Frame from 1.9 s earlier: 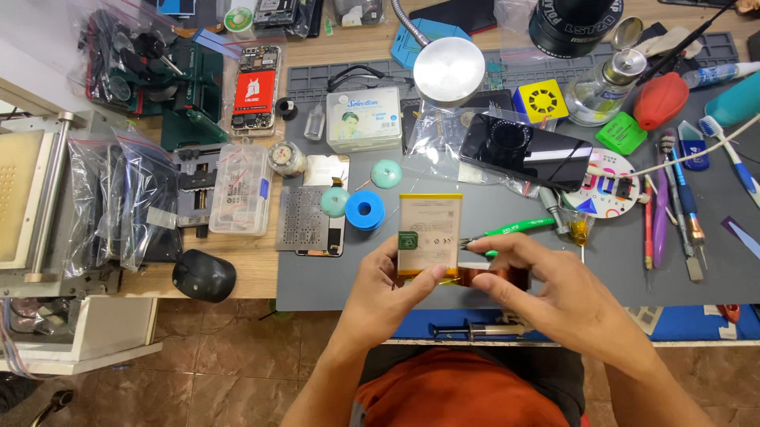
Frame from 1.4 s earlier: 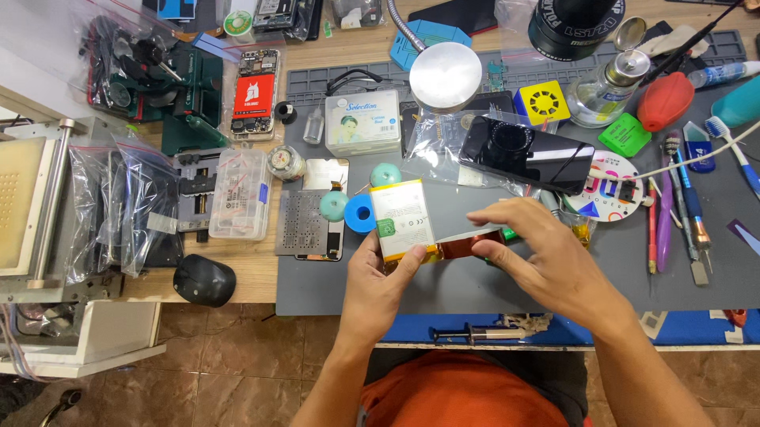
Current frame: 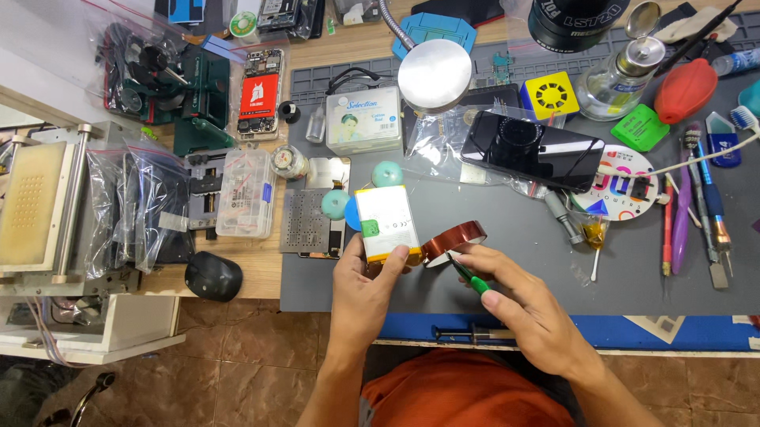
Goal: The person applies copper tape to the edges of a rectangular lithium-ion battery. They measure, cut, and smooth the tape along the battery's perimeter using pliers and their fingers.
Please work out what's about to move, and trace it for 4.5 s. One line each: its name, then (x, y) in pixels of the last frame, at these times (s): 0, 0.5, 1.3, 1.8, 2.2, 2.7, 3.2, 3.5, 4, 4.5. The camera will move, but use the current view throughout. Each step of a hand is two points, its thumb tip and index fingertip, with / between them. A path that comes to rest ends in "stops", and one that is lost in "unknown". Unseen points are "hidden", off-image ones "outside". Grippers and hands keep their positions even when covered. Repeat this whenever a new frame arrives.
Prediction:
rectangular lithium-ion battery with yellow edges: (387, 223) (396, 234) (400, 237) (400, 237) (400, 237) (397, 236) (399, 241) (389, 236) (400, 240) (400, 242)
roll of copper-colored tape: (454, 243) (466, 247) (474, 254) (473, 252) (472, 253) (470, 253) (470, 261) (462, 265) (473, 270) (472, 258)
green-handled cutting pliers: (473, 280) (470, 317) (464, 311) (458, 299) (459, 304) (455, 300) (457, 302) (473, 309) (454, 317) (452, 296)
left hand: (403, 248)/(398, 231) (416, 260)/(404, 239) (421, 267)/(409, 244) (422, 268)/(411, 247) (421, 267)/(410, 246) (417, 267)/(407, 242) (415, 270)/(407, 246) (404, 266)/(399, 242) (416, 270)/(409, 246) (421, 272)/(408, 249)
right hand: (488, 293)/(459, 261) (476, 309)/(449, 311) (465, 296)/(447, 328) (464, 300)/(441, 309) (462, 299)/(436, 301) (463, 300)/(435, 295) (464, 300)/(450, 326) (476, 309)/(454, 308) (457, 305)/(432, 297) (458, 300)/(437, 287)

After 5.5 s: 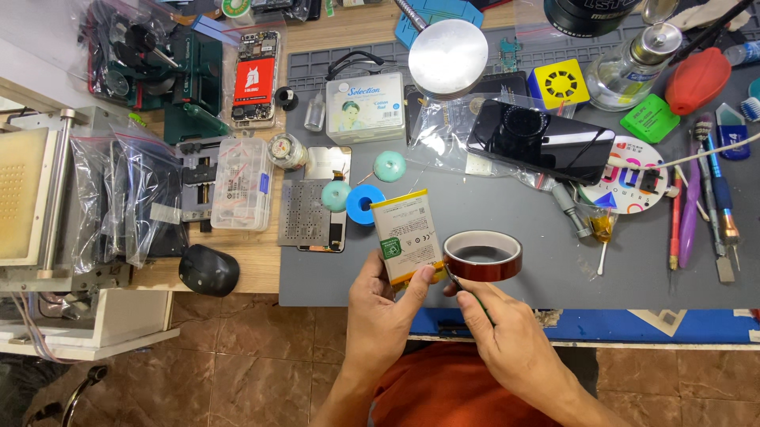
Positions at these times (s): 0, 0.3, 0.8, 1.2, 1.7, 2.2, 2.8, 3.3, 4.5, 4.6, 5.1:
rectangular lithium-ion battery with yellow edges: (408, 238) (407, 232) (402, 231) (411, 239) (412, 239) (417, 239) (456, 256) (467, 285) (456, 266) (456, 269) (453, 278)
roll of copper-colored tape: (482, 255) (478, 240) (495, 177) stops
green-handled cutting pliers: (458, 288) (474, 297) (521, 276) (491, 299) (488, 297) (488, 296) (523, 263) stops
left hand: (430, 270)/(415, 244) (424, 265)/(414, 236) (421, 267)/(408, 230) (435, 277)/(419, 240) (436, 279)/(418, 241) (439, 277)/(424, 244) (458, 295)/(456, 270) (465, 274)/(453, 285) (454, 269)/(451, 265) (452, 271)/(450, 271) (448, 289)/(448, 290)
right hand: (463, 298)/(447, 283) (476, 288)/(460, 315) (501, 284)/(496, 248) (476, 299)/(471, 258) (470, 300)/(467, 260) (471, 297)/(470, 272) (527, 263)/(520, 199) (479, 275)/(476, 250) (481, 268)/(485, 274) (483, 270)/(486, 278) (478, 288)/(488, 295)

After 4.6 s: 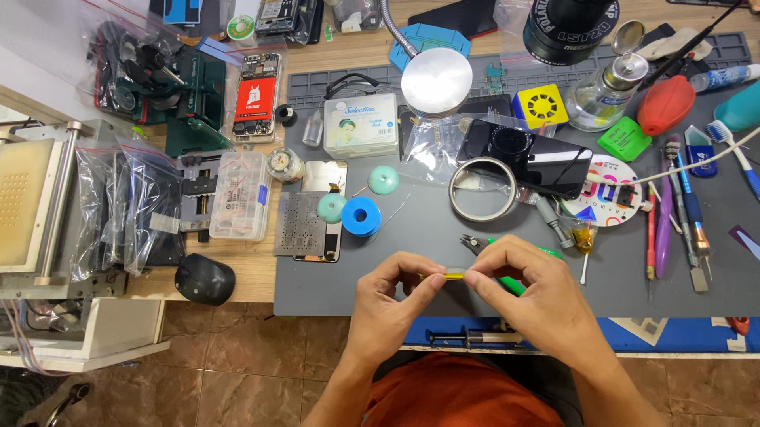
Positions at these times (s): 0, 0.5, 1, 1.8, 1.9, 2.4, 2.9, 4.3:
rectangular lithium-ion battery with yellow edges: (446, 276) (444, 285) (448, 297) (444, 281) (447, 276) (461, 281) (462, 269) (478, 262)
left hand: (442, 278)/(441, 278) (439, 296)/(439, 297) (441, 320)/(440, 320) (432, 309)/(420, 301) (439, 319)/(426, 311) (440, 278)/(436, 243) (453, 258)/(456, 250) (460, 275)/(449, 270)
right hand: (472, 277)/(475, 285) (468, 296)/(477, 302) (475, 322)/(475, 296) (473, 319)/(490, 279) (457, 326)/(455, 291) (480, 274)/(477, 280) (461, 248)/(468, 247) (463, 278)/(486, 253)

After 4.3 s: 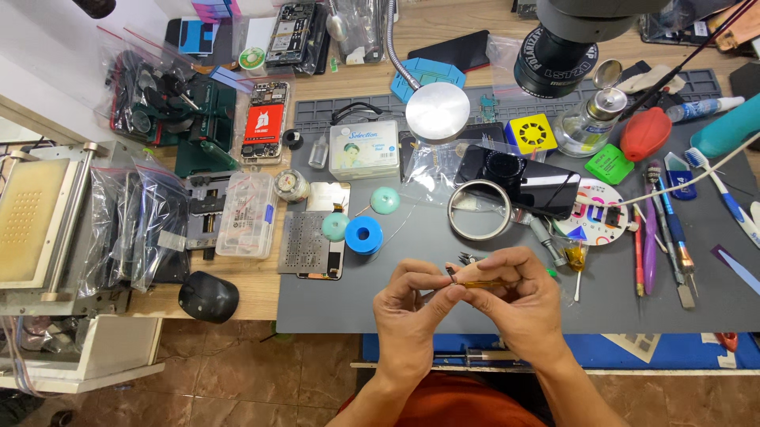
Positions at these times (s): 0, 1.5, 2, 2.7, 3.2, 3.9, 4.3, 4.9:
rectangular lithium-ion battery with yellow edges: (477, 278) (465, 273) (477, 300) (462, 288) (463, 291) (468, 294) (466, 290) (449, 284)
green-handled cutting pliers: (475, 260) (475, 260) (475, 260) (475, 260) (475, 260) (475, 260) (475, 260) (497, 271)
left hand: (461, 290)/(450, 285) (444, 270)/(442, 257) (459, 274)/(459, 259) (440, 259)/(438, 261) (457, 264)/(454, 271) (463, 272)/(467, 266) (453, 266)/(456, 259) (421, 255)/(425, 250)
right hand: (464, 294)/(485, 269) (495, 257)/(478, 254) (497, 253)/(479, 256) (474, 283)/(461, 273) (474, 272)/(470, 258) (474, 262)/(476, 261) (465, 259)/(467, 254) (495, 285)/(508, 249)

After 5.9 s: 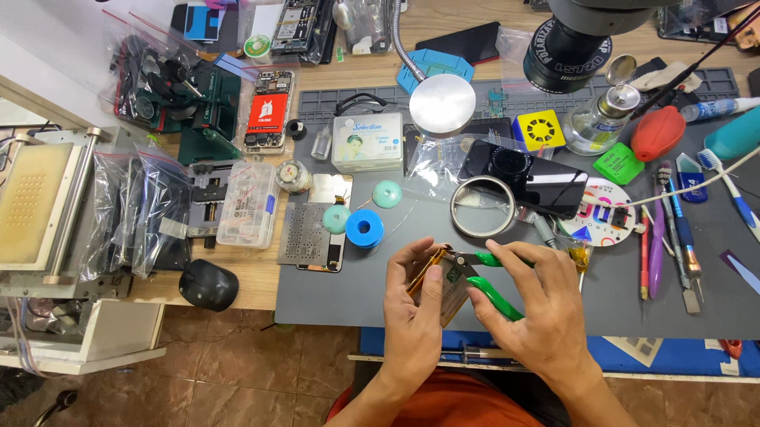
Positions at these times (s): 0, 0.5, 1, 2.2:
right hand: (472, 286)/(491, 244) (470, 283)/(489, 242) (471, 285)/(487, 248) (472, 284)/(483, 260)

